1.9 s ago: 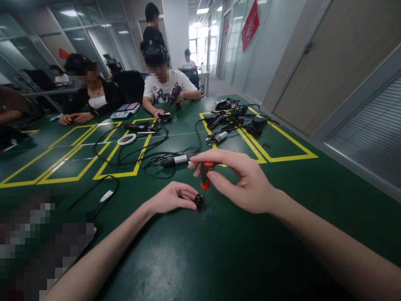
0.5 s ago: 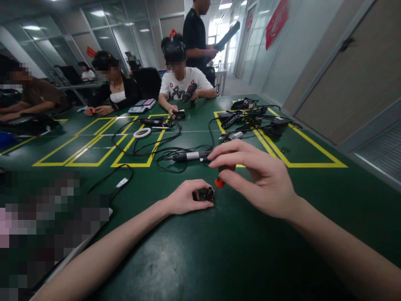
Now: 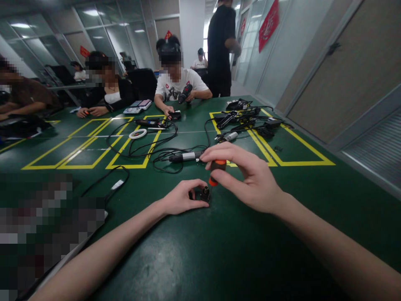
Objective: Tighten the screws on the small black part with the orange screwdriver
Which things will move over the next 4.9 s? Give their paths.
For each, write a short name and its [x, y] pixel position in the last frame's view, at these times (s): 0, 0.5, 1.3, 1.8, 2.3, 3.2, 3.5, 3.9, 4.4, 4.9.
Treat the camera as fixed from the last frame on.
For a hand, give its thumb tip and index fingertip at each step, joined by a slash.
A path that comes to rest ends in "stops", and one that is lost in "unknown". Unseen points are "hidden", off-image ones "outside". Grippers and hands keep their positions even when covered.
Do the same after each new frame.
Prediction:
orange and black screwdriver: [216, 175] [211, 172] [221, 176] [211, 182] [220, 177] [220, 180] [219, 184] [220, 177] stops
left hand: [211, 207]/[208, 194] [209, 206]/[207, 194] [209, 208]/[208, 196] [208, 210]/[210, 197] [205, 208]/[208, 199] [201, 209]/[205, 201] [202, 204]/[206, 198] [202, 206]/[210, 193] [207, 208]/[206, 200] [206, 207]/[202, 202]
right hand: [212, 171]/[201, 165] [206, 184]/[192, 152] [210, 187]/[208, 183] [208, 192]/[204, 179] [206, 189]/[213, 188] [212, 189]/[209, 195] [208, 193]/[210, 194] [210, 189]/[209, 192] [213, 187]/[212, 195] [214, 187]/[211, 194]

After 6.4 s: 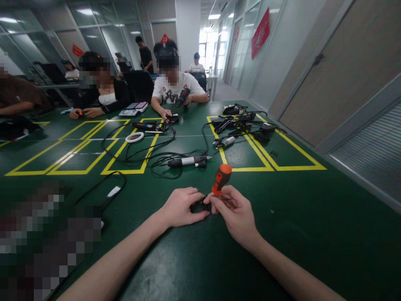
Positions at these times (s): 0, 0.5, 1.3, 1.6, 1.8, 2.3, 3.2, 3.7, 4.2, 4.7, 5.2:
right hand: [208, 196]/[211, 199] [208, 199]/[208, 201] [212, 195]/[208, 199] [210, 195]/[211, 197] [213, 194]/[208, 199] [214, 195]/[210, 204] [214, 191]/[210, 197] [214, 191]/[213, 194] [211, 195]/[212, 197] [213, 192]/[212, 196] [211, 195]/[212, 196]

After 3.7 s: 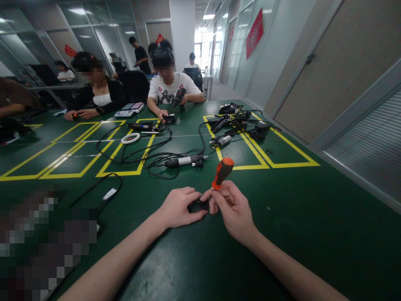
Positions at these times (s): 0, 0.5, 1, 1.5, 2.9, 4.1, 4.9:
orange and black screwdriver: [220, 177] [220, 182] [221, 178] [219, 183] [214, 189] [219, 187] [217, 183]
right hand: [211, 190]/[210, 193] [208, 194]/[209, 197] [210, 191]/[209, 195] [208, 195]/[209, 195] [208, 197]/[207, 202] [209, 198]/[209, 199] [209, 195]/[206, 201]

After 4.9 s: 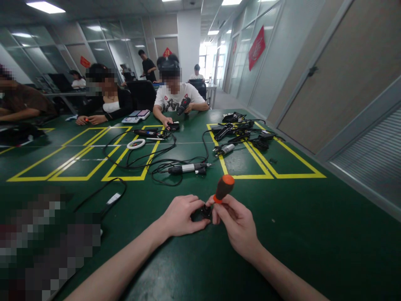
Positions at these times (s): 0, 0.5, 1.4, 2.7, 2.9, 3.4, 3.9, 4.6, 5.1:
orange and black screwdriver: [221, 191] [222, 191] [223, 195] [226, 190] [224, 189] [220, 192] [219, 192] [227, 184] [225, 187]
right hand: [213, 203]/[209, 209] [215, 203]/[210, 210] [213, 205]/[211, 211] [214, 201]/[214, 202] [214, 201]/[212, 205] [215, 203]/[211, 207] [212, 203]/[212, 208] [217, 197]/[212, 202] [216, 198]/[214, 201]

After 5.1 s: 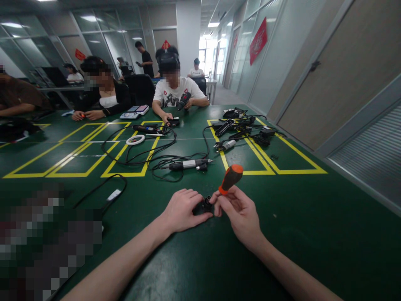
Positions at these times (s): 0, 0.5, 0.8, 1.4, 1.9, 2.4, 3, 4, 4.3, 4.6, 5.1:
left hand: [210, 213]/[199, 210] [209, 213]/[199, 210] [209, 214]/[199, 210] [210, 214]/[200, 210] [209, 214]/[200, 210] [209, 215]/[199, 210] [209, 214]/[200, 210] [209, 213]/[201, 209] [208, 214]/[200, 210] [211, 215]/[201, 209] [213, 218]/[210, 199]
right hand: [218, 194]/[216, 197] [218, 196]/[216, 197] [218, 196]/[216, 203] [216, 196]/[217, 207] [217, 198]/[220, 197] [217, 196]/[218, 199] [213, 200]/[216, 199] [213, 200]/[212, 199] [214, 198]/[212, 202] [214, 197]/[216, 198] [216, 194]/[211, 190]

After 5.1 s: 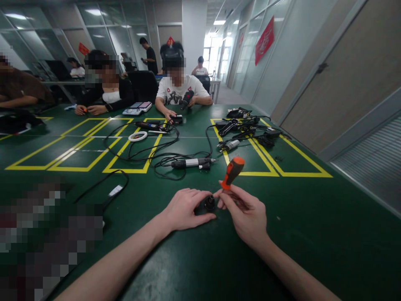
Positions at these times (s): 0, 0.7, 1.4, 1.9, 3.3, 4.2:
orange and black screwdriver: [230, 176] [230, 184] [232, 177] [235, 178] [233, 187] [235, 178]
left hand: [215, 218]/[212, 198] [213, 214]/[208, 205] [213, 214]/[209, 204] [213, 214]/[207, 205] [212, 213]/[205, 207] [213, 214]/[208, 203]
right hand: [220, 194]/[214, 189] [219, 195]/[215, 189] [223, 197]/[234, 169] [223, 192]/[226, 181] [217, 197]/[220, 180] [222, 195]/[223, 182]

